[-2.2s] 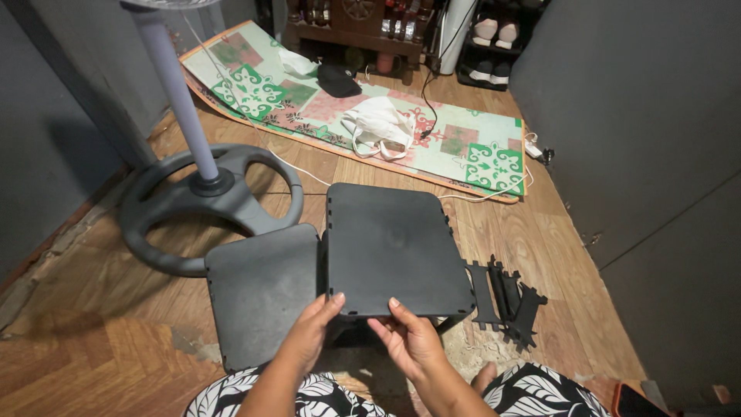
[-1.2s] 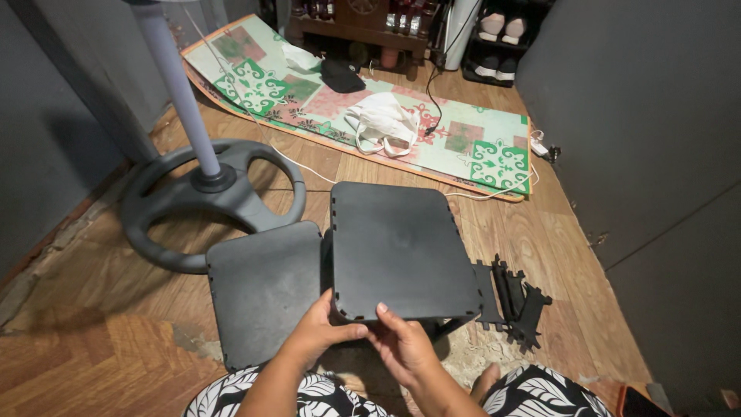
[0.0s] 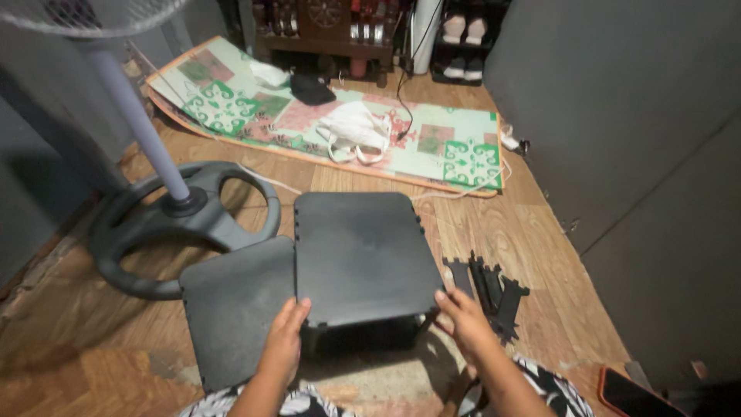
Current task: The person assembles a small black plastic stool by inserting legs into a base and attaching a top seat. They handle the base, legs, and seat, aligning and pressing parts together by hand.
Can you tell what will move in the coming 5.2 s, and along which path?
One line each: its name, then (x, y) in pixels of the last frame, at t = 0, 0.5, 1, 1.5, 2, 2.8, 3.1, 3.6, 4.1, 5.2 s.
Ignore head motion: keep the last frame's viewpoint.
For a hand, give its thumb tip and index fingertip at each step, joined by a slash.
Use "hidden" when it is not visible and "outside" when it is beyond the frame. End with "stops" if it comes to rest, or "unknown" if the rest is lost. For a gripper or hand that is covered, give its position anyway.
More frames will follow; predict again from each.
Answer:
black plastic stool assembly: (362, 266) (363, 264) (381, 260) (388, 262) (397, 256) (398, 260) (398, 268) (407, 255) (405, 268) (410, 265)
left hand: (300, 300)/(299, 296) (316, 297)/(305, 294) (313, 236)/(308, 238) (320, 264)/(297, 267) (357, 272)/(344, 261) (328, 262)/(286, 265) (397, 305)/(382, 299) (380, 282)/(375, 270) (350, 282)/(357, 280) (357, 286)/(364, 291)
right hand: (436, 291)/(432, 287) (432, 304)/(434, 295) (387, 332)/(387, 322) (449, 302)/(446, 303) (466, 272)/(462, 263) (471, 294)/(459, 291) (485, 255)/(486, 249) (469, 269)/(461, 261) (422, 305)/(409, 298) (424, 297)/(414, 291)

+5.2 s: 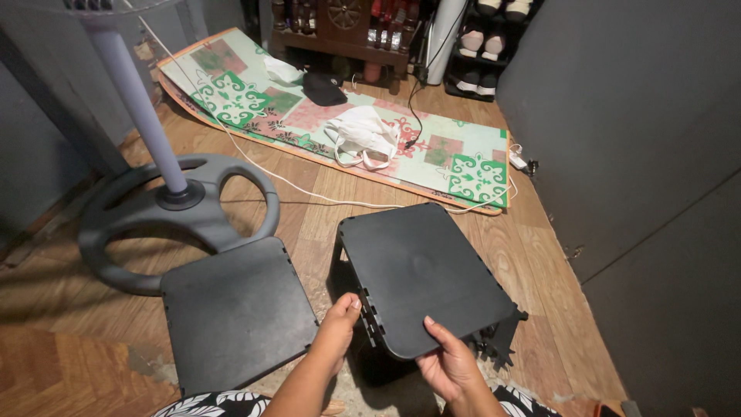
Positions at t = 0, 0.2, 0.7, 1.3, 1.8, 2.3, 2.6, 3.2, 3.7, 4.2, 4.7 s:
left hand: (359, 300)/(366, 306) (362, 302)/(371, 301) (364, 301)/(371, 297) (361, 301)/(369, 294) (365, 298)/(375, 298) (368, 296)/(377, 292) (363, 296)/(372, 293) (365, 299)/(373, 293) (357, 300)/(363, 285) (352, 293)/(367, 288) (357, 293)/(371, 288)
right hand: (430, 320)/(419, 312) (429, 321)/(421, 310) (430, 322)/(422, 311) (411, 334)/(399, 325) (418, 327)/(402, 321) (415, 323)/(402, 315) (409, 326)/(397, 315) (408, 325)/(397, 317) (402, 328)/(390, 318) (410, 325)/(395, 316) (412, 324)/(400, 311)

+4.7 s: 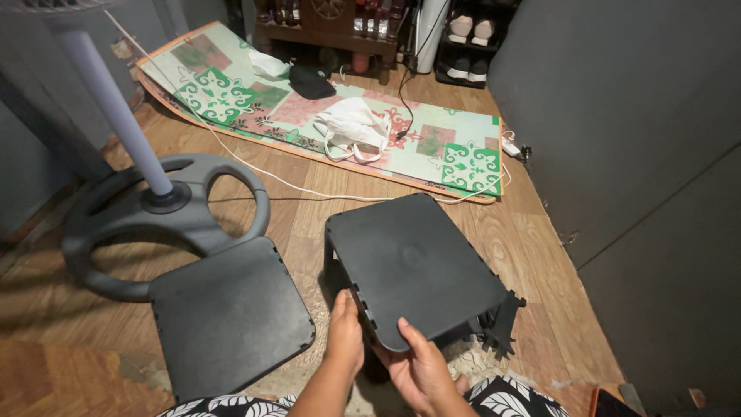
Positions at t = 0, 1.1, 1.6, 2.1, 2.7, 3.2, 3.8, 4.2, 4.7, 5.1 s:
left hand: (349, 292)/(363, 286) (419, 286)/(420, 289) (440, 276)/(441, 279) (432, 282)/(432, 287) (438, 302)/(432, 275) (423, 302)/(427, 290) (414, 301)/(411, 305) (415, 302)/(414, 301) (420, 287)/(407, 272) (446, 248)/(423, 212)
right hand: (405, 321)/(392, 309) (476, 285)/(446, 286) (491, 271)/(465, 269) (483, 282)/(459, 280) (473, 284)/(451, 281) (469, 295)/(450, 289) (463, 300)/(442, 294) (464, 300)/(444, 295) (469, 282)/(450, 280) (497, 240)/(470, 240)

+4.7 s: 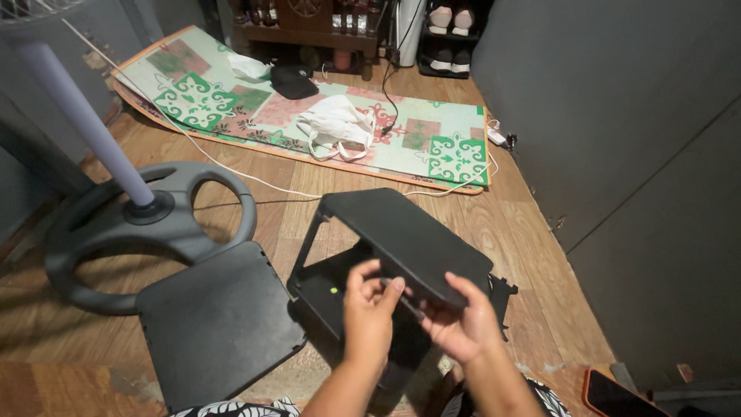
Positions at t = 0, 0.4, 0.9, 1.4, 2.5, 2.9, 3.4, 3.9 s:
black plastic stool assembly: (389, 281) (391, 261) (391, 250) (377, 289) (384, 295) (374, 288) (362, 274) (353, 262)
left hand: (400, 283)/(386, 269) (424, 241)/(399, 207) (415, 212)/(405, 192) (376, 206)/(381, 195) (375, 219)/(382, 205) (361, 229)/(365, 204) (338, 214)/(361, 188) (327, 205)/(353, 181)
right hand: (449, 274)/(431, 274) (477, 230)/(450, 231) (446, 225)/(434, 233) (426, 232)/(411, 232) (418, 235)/(408, 242) (407, 227)/(398, 231) (383, 213)/(380, 226) (373, 200)/(371, 212)

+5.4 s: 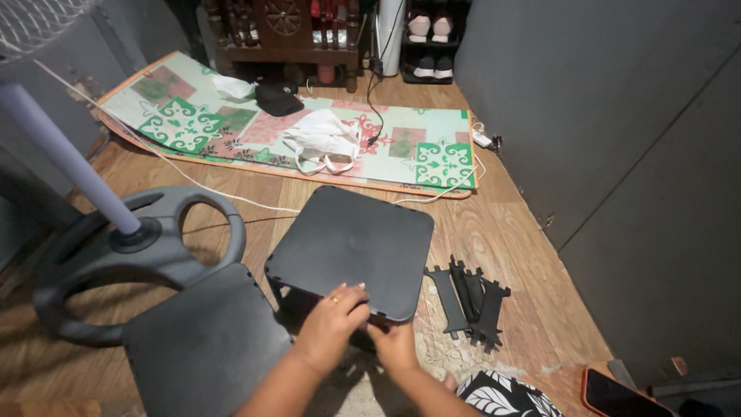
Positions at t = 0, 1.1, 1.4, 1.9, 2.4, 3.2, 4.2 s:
black plastic stool assembly: (352, 261) (354, 254) (352, 255) (351, 271) (349, 277) (334, 288) (315, 287)
left hand: (360, 320)/(363, 310) (311, 248)/(269, 226) (303, 250)/(262, 225) (293, 258)/(288, 259) (416, 322)/(419, 260) (299, 302)/(311, 246) (253, 273)/(259, 242)
right hand: (363, 324)/(368, 309) (317, 285)/(336, 241) (379, 264)/(406, 237) (367, 344)/(360, 338) (407, 306)/(411, 281) (350, 296)/(358, 261) (304, 287)/(307, 246)

